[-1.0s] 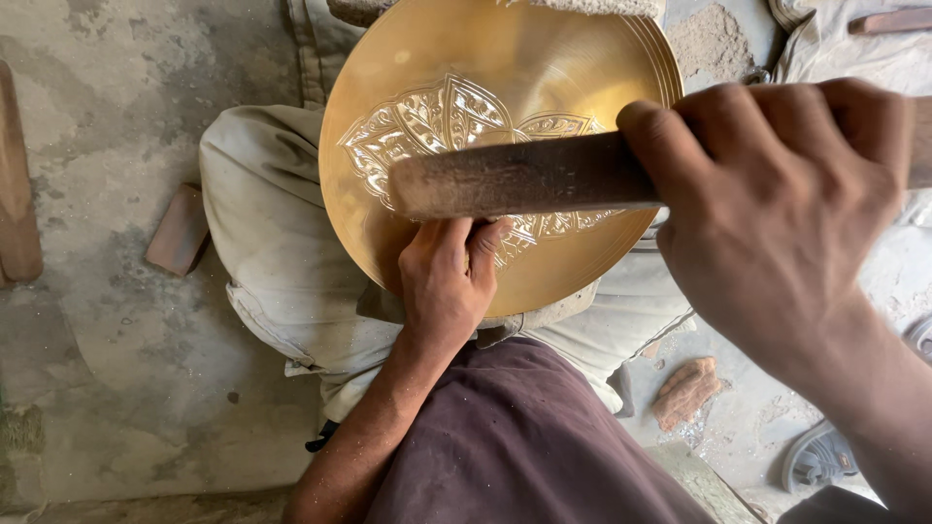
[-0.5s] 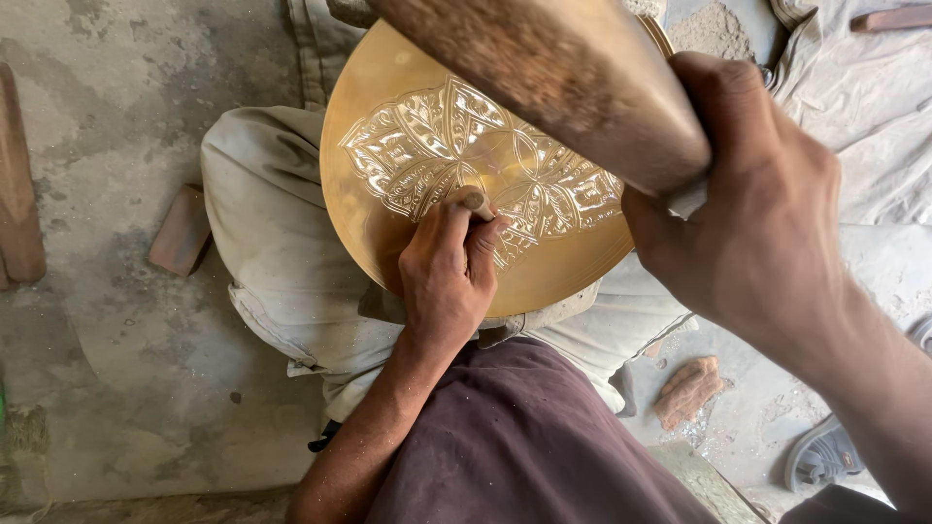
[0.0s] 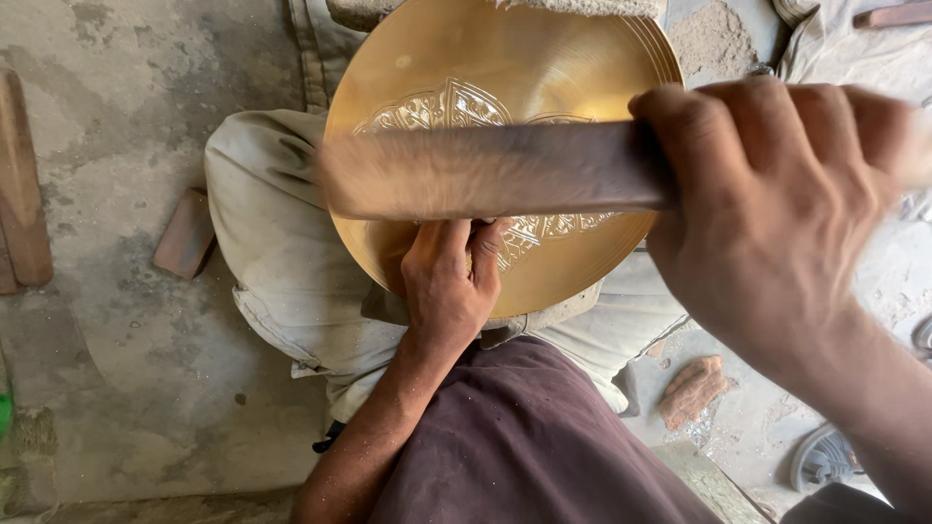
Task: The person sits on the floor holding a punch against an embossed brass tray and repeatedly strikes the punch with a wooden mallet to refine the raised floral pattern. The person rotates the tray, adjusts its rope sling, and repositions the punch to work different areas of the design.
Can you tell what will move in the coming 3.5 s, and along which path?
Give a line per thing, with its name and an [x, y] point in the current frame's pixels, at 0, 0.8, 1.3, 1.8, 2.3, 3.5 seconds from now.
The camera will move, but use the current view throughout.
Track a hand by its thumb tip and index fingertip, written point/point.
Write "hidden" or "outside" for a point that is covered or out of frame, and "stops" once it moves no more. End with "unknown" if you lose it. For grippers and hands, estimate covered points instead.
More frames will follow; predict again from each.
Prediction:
long wooden mallet: [612, 164] [736, 149] [728, 276] [724, 207] [697, 233] [681, 220]
small metal punch: [449, 229] [396, 272] [496, 275] [503, 266] stops
left hand: [506, 221]/[490, 204] [442, 281]/[417, 274] [521, 291]/[498, 271] [540, 265]/[519, 264] [532, 264]/[514, 261] [531, 263]/[511, 258]
right hand: [681, 145]/[664, 117] [698, 250]/[739, 236] [681, 310]/[692, 306] [791, 275]/[819, 216] [738, 221]/[672, 188] [734, 201]/[679, 169]

